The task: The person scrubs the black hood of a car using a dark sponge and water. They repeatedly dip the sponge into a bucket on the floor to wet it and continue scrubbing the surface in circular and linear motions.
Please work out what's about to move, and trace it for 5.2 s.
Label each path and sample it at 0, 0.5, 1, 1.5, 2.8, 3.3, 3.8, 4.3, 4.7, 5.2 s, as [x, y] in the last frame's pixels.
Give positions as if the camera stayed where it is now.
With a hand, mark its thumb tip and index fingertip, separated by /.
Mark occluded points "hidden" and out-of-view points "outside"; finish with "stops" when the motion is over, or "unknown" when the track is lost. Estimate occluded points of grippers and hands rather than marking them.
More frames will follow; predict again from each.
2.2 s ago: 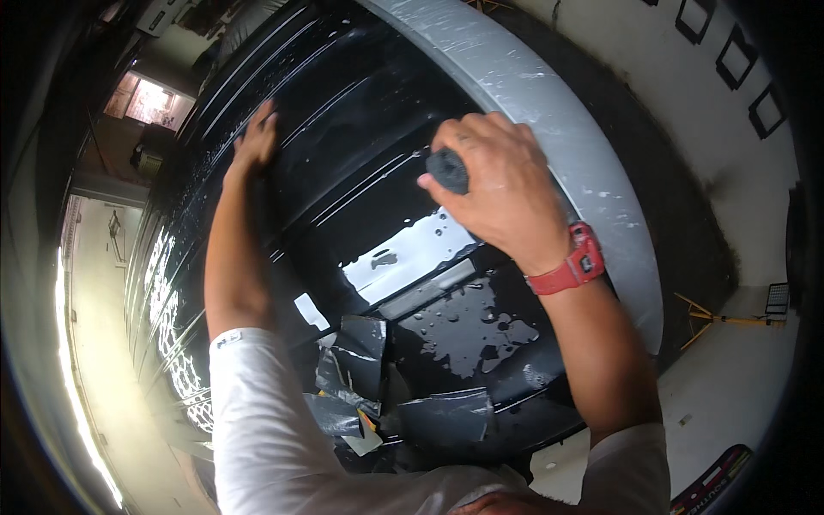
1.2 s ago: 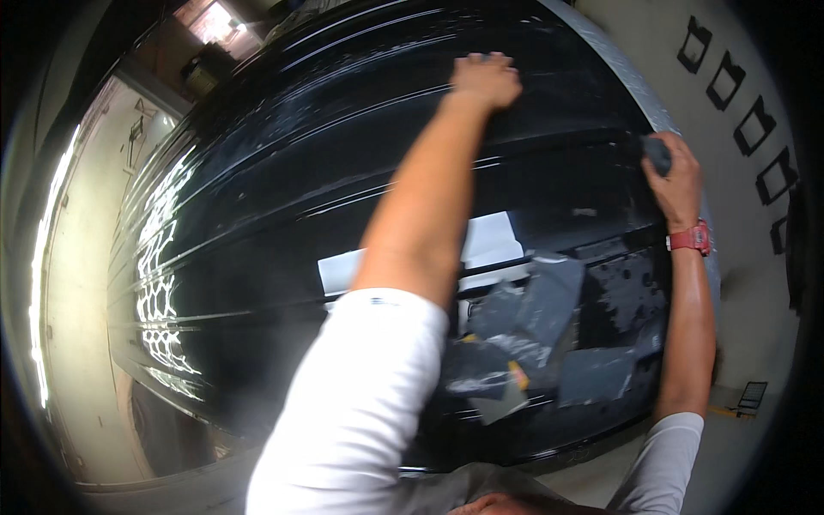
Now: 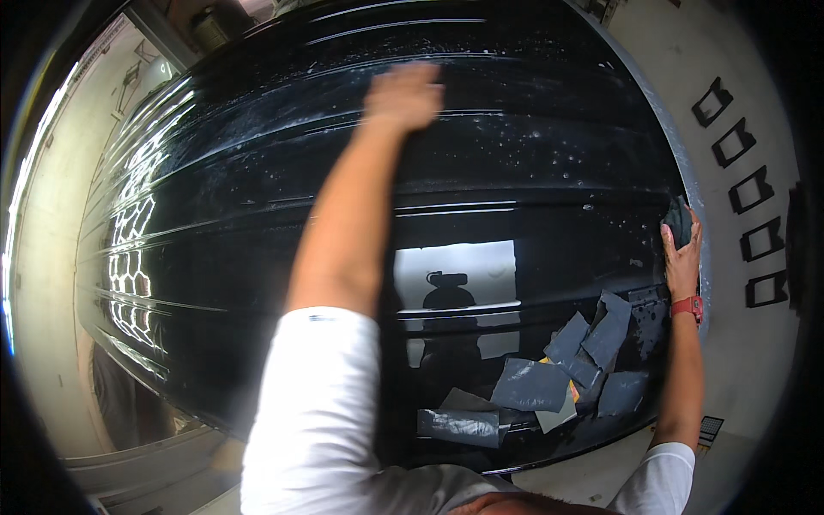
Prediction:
dark gray cloth: [677, 223] [676, 212] [678, 220] [664, 215] [655, 208] [664, 211] [659, 213] stops
small dark sandpaper piece: hidden hidden hidden hidden hidden [535, 121] [626, 135] [577, 131] [517, 131] [538, 126]
left hand: [433, 85]/[427, 65] [411, 78]/[405, 59] [399, 74]/[375, 60] [383, 78]/[368, 61] [592, 79]/[583, 59] [542, 159]/[542, 128] [636, 154]/[628, 128] [606, 145]/[608, 120] [524, 142]/[532, 114] [540, 140]/[547, 112]
right hand: [667, 225]/[688, 207] [667, 214]/[688, 196] [667, 221]/[688, 201] [648, 222]/[675, 196] [642, 223]/[667, 194] [658, 218]/[671, 205] [653, 220]/[667, 201] stops

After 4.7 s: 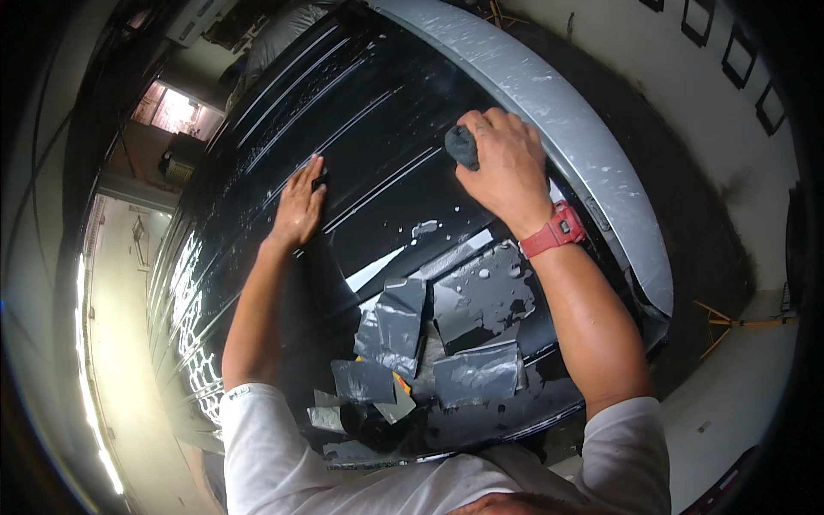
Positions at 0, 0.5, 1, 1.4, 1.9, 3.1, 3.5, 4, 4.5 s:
dark gray cloth: [462, 145] [467, 143] [484, 138] [513, 103] [535, 97] [538, 96] [575, 90] [582, 90] [589, 90]
small dark sandpaper piece: [315, 178] [330, 160] [393, 132] hidden hidden [422, 67] [433, 115] [449, 210] [432, 200]
left hand: [324, 182]/[325, 152] [336, 170]/[336, 140] [396, 146]/[396, 114] [440, 114]/[439, 89] [396, 156]/[414, 136] [438, 80]/[427, 59] [515, 159]/[517, 118] [441, 251]/[464, 216] [436, 225]/[453, 187]
right hand: [471, 157]/[468, 126] [471, 157]/[472, 122] [489, 153]/[490, 120] [496, 102]/[522, 80] [522, 95]/[538, 85] [523, 90]/[538, 84] [561, 81]/[577, 79] [566, 82]/[583, 80] [574, 81]/[589, 81]

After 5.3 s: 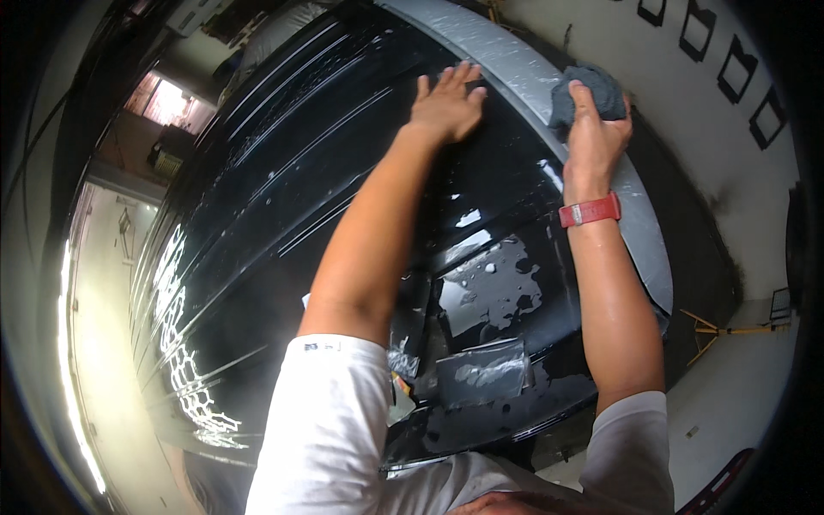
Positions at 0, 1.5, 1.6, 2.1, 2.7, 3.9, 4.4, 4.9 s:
dark gray cloth: [587, 95] [558, 92] [540, 93] [547, 93] [549, 93] [481, 126] [529, 156] [511, 151]
small dark sandpaper piece: [469, 77] [343, 114] hidden hidden hidden hidden hidden hidden
left hand: [473, 92]/[466, 69] [345, 122]/[342, 99] [398, 89]/[391, 69] [357, 123]/[341, 101] [414, 127]/[404, 99] [216, 239]/[207, 228] [222, 216]/[216, 205] [297, 132]/[289, 116]
right hand: [574, 80]/[588, 76] [545, 84]/[557, 82] [533, 85]/[547, 80] [531, 85]/[545, 81] [535, 84]/[548, 80] [472, 137]/[468, 104] [511, 169]/[519, 126] [508, 166]/[512, 122]

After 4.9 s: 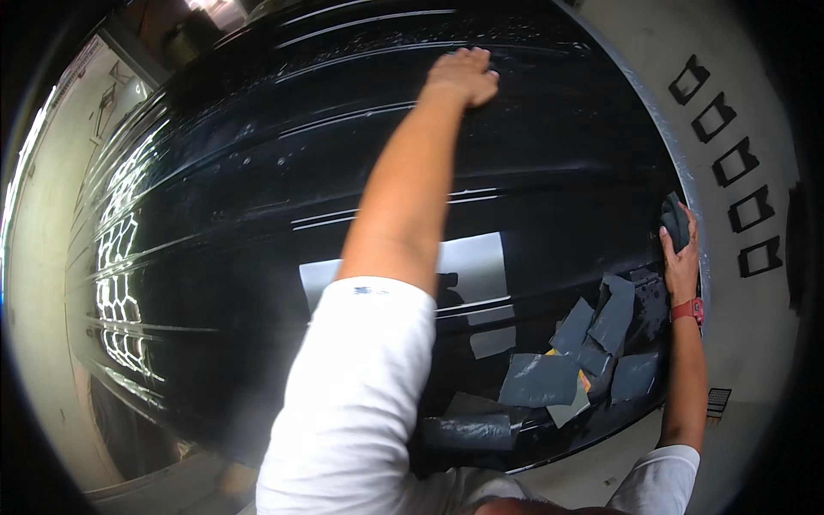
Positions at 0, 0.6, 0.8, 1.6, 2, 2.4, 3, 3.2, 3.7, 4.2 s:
dark gray cloth: [673, 221] [670, 224] [659, 203] [665, 216] [667, 217] [665, 205] [647, 177] [670, 161] [354, 499] [317, 468]
small dark sandpaper piece: hidden hidden hidden [623, 100] [472, 108] [624, 151] [245, 489] outside outside outside
left hand: [482, 74]/[469, 51] [495, 75]/[480, 54] [588, 79]/[572, 57] [632, 116]/[620, 88] [498, 138]/[485, 104] [630, 167]/[621, 143] [240, 503]/[233, 472] outside outside outside
right hand: [668, 230]/[683, 204] [662, 235]/[676, 206] [652, 222]/[666, 191] [658, 239]/[677, 202] [664, 229]/[677, 202] [660, 215]/[672, 192] [641, 186]/[657, 161] [667, 160]/[674, 140] outside [319, 477]/[315, 459]

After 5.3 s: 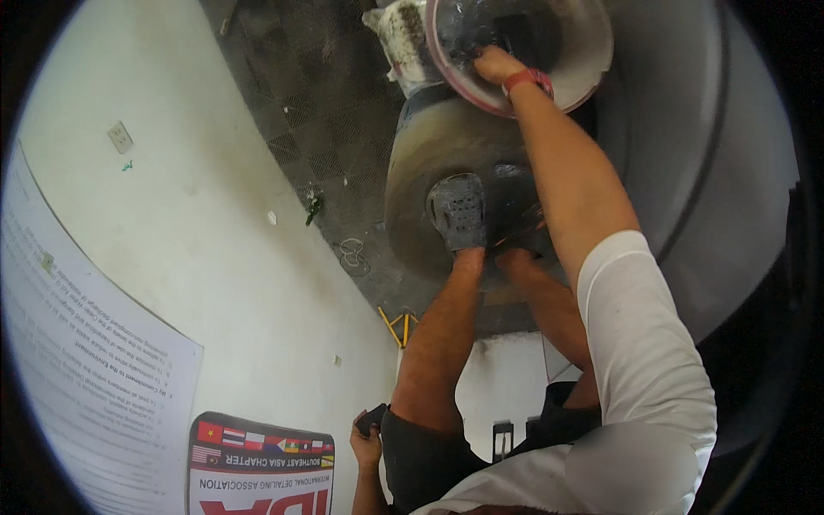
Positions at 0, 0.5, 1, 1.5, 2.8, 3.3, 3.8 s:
small dark sandpaper piece: [372, 420] [326, 435] [249, 456] hidden hidden hidden hidden
left hand: [374, 425]/[364, 413] [326, 443]/[312, 429] [254, 470]/[202, 439] unknown

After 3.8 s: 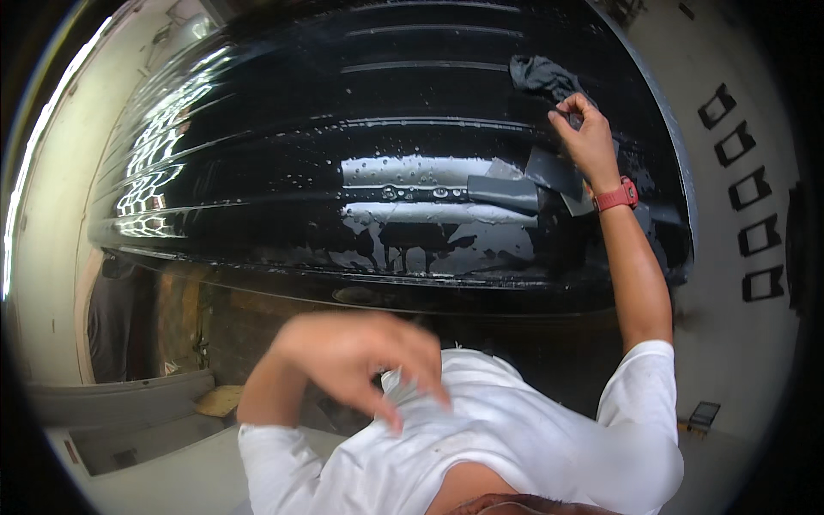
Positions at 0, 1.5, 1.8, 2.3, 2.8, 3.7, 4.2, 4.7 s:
dark gray cloth: [542, 76] [542, 76] [542, 76] [542, 76] [531, 67] [634, 111] [655, 130] [656, 136]
small dark sandpaper piece: hidden hidden hidden [519, 129] [381, 101] [402, 45] [596, 63] hidden
left hand: [408, 421]/[445, 392] [332, 409]/[360, 390] [324, 405]/[356, 388] [395, 332]/[390, 258] [363, 102]/[362, 78] [417, 50]/[401, 38] [607, 81]/[605, 67] [620, 83]/[616, 66]
right hand: [555, 116]/[566, 112] [608, 145]/[620, 141] [584, 142]/[601, 141] [539, 126]/[552, 117] [507, 84]/[538, 52] [625, 123]/[635, 102] [643, 147]/[651, 131] [647, 153]/[652, 140]

